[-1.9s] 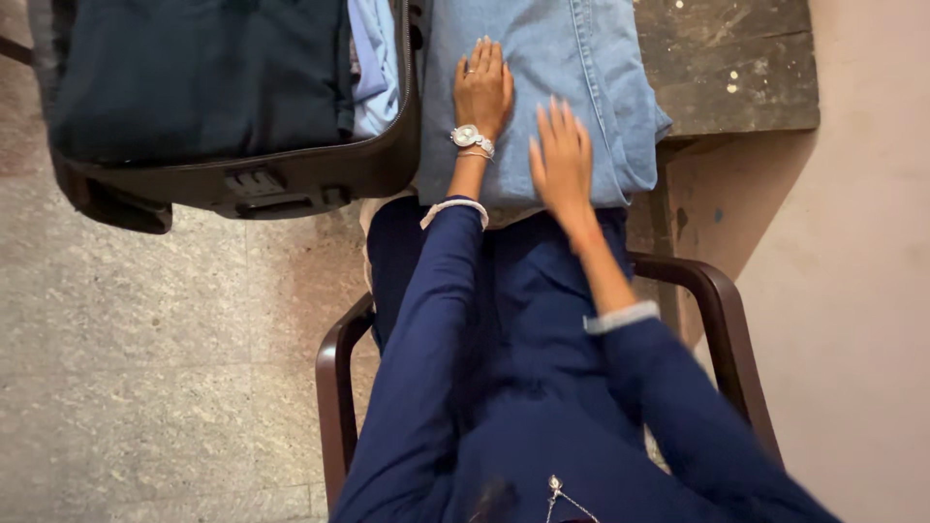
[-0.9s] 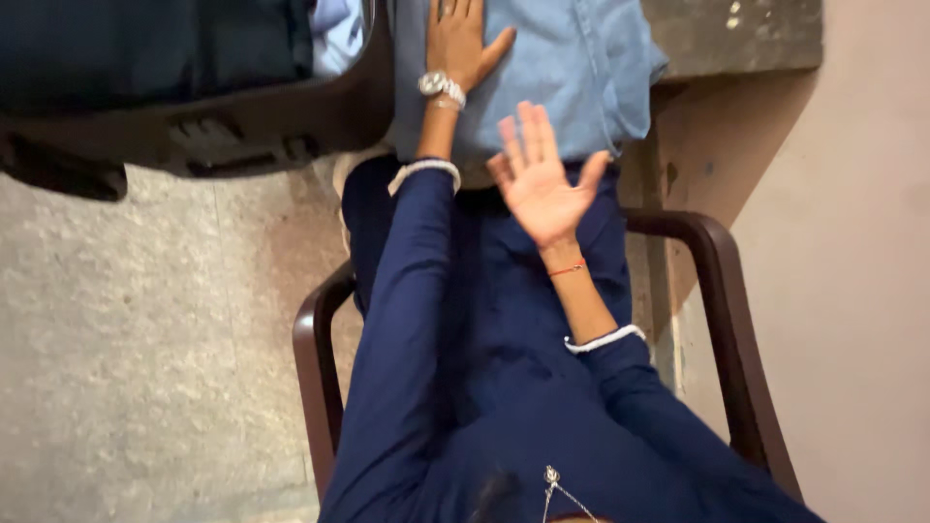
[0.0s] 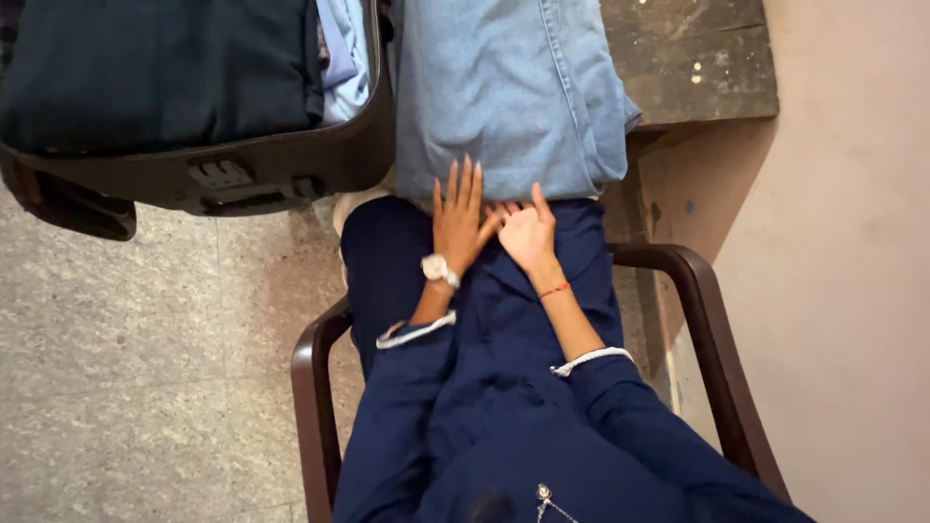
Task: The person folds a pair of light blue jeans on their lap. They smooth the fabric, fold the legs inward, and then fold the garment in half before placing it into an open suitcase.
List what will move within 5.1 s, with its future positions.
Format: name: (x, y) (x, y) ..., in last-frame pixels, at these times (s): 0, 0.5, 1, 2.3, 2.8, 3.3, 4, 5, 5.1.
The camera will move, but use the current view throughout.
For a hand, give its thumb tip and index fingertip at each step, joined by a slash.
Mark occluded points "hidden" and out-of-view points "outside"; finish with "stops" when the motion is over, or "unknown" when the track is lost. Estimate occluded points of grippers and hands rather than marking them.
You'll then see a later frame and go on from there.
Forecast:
light blue jeans: (506, 76) (501, 102) (511, 101) (514, 111) (562, 77) (531, 182) (524, 181) (515, 163) (517, 155)
left hand: (498, 205)/(474, 158) (504, 217)/(466, 175) (495, 208)/(420, 190) (427, 192)/(422, 193) (432, 173)/(430, 174) (414, 321)/(410, 349) (506, 41)/(485, 6) (490, 41)/(467, 16) (489, 41)/(466, 17)
right hand: (531, 190)/(509, 182) (537, 178)/(514, 171) (512, 192)/(503, 190) (512, 197)/(510, 191) (524, 201)/(513, 204) (487, 356)/(468, 371) (501, 54)/(516, 15) (500, 60)/(510, 41) (499, 60)/(511, 35)

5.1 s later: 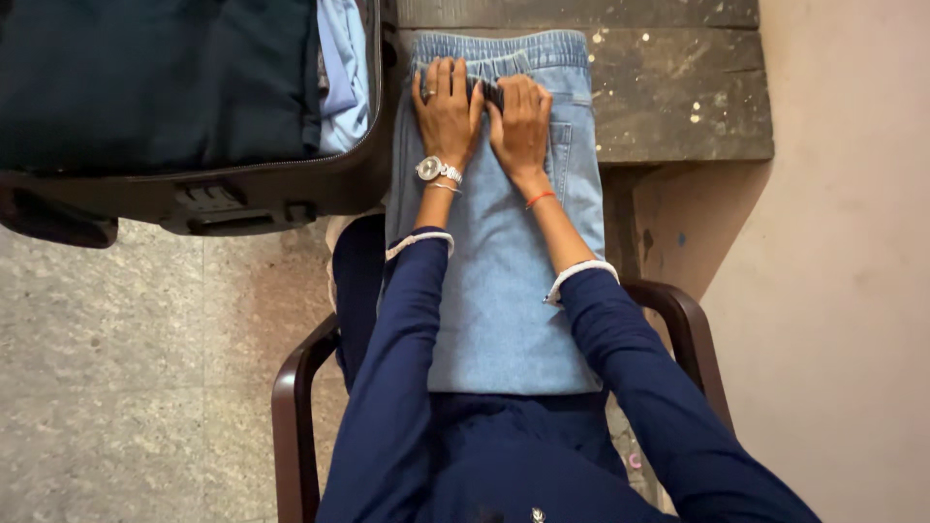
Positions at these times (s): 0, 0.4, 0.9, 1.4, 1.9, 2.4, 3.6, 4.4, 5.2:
left hand: (480, 86)/(460, 61) (480, 89)/(459, 65) (480, 90)/(458, 66) (479, 92)/(459, 69) (479, 94)/(458, 71) (478, 96)/(457, 73) (487, 107)/(456, 85) (478, 113)/(458, 92) (469, 117)/(457, 88)
right hand: (490, 105)/(502, 83) (489, 106)/(504, 78) (488, 108)/(502, 79) (488, 109)/(502, 82) (488, 111)/(501, 84) (488, 113)/(502, 85) (487, 123)/(508, 79) (489, 124)/(511, 92) (492, 116)/(515, 99)

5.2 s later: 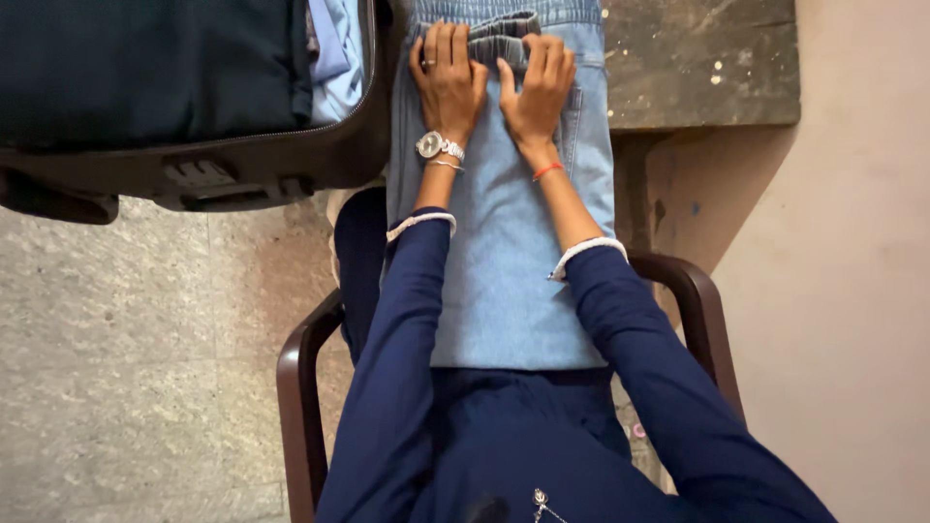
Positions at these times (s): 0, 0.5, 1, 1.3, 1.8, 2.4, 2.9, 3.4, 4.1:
light blue jeans: (503, 179) (501, 189) (503, 185) (502, 186) (504, 184) (504, 183) (506, 181) (515, 167) (516, 103)
left hand: (475, 60)/(461, 26) (481, 69)/(465, 49) (483, 67)/(470, 57) (483, 65)/(468, 51) (484, 62)/(468, 46) (487, 63)/(472, 45) (488, 62)/(473, 56) (497, 59)/(483, 47) (491, 43)/(477, 23)
right hand: (500, 60)/(526, 40) (503, 74)/(521, 72) (504, 60)/(542, 28) (498, 61)/(530, 50) (497, 60)/(526, 59) (499, 62)/(527, 62) (503, 65)/(532, 55) (512, 63)/(538, 51) (508, 49)/(531, 40)

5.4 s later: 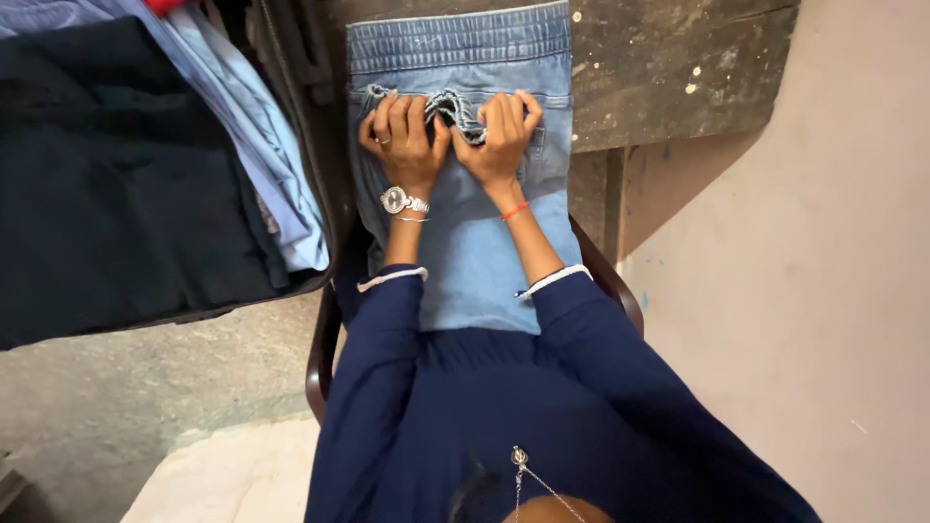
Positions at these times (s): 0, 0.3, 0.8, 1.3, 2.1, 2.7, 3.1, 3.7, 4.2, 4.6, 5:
light blue jeans: (462, 177) (459, 164) (452, 148) (451, 119) (447, 96) (446, 85) (452, 80) (445, 96) (450, 160) (483, 178) (487, 199)
left hand: (439, 114)/(422, 98) (435, 106)/(416, 84) (427, 101)/(406, 60) (425, 88)/(408, 54) (418, 79)/(402, 47) (416, 72)/(401, 39) (420, 70)/(403, 35) (415, 83)/(395, 46) (422, 106)/(398, 73) (456, 121)/(434, 95) (465, 136)/(444, 113)
right hand: (454, 120)/(481, 121) (450, 111)/(477, 103) (438, 102)/(475, 84) (431, 84)/(473, 68) (429, 77)/(467, 58) (418, 69)/(463, 49) (421, 68)/(465, 46) (418, 77)/(460, 59) (424, 105)/(465, 86) (469, 132)/(499, 119) (480, 146)/(504, 136)

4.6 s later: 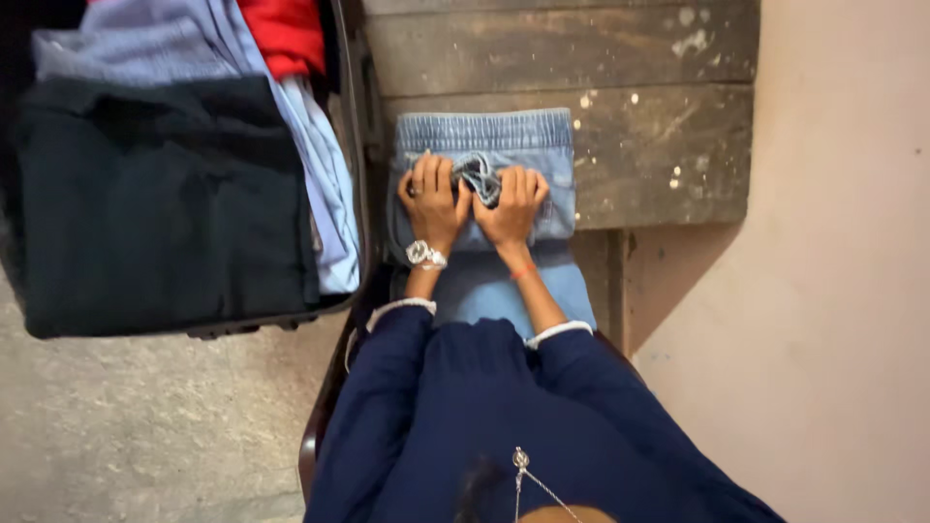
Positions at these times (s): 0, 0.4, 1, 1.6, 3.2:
light blue jeans: (485, 232) (489, 256) (489, 265) (468, 264) (494, 231)
left hand: (464, 188)/(449, 167) (471, 205)/(455, 185) (471, 213)/(456, 194) (452, 212)/(436, 192) (474, 149)/(457, 122)
right hand: (475, 197)/(498, 185) (483, 212)/(502, 201) (483, 221)/(503, 209) (460, 218)/(482, 211) (490, 161)/(512, 147)

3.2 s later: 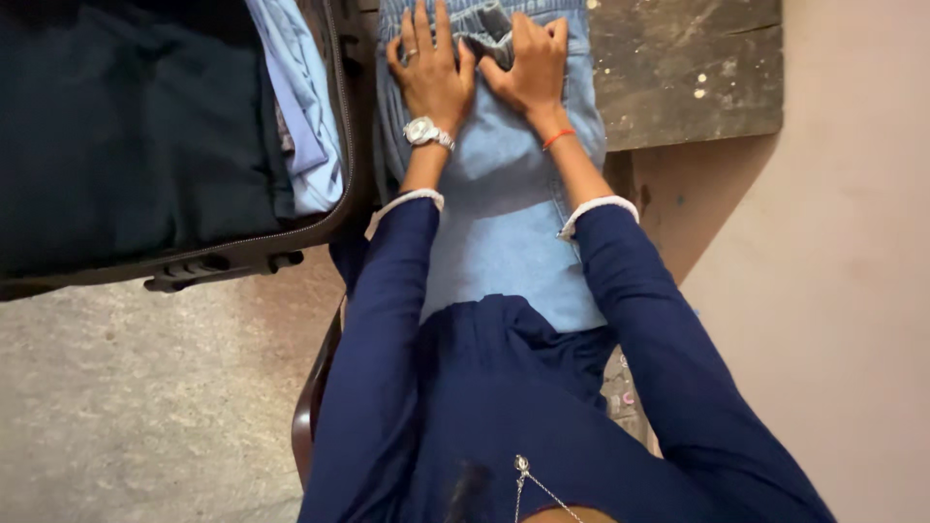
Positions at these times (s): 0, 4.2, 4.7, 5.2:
light blue jeans: (494, 157) hidden hidden outside

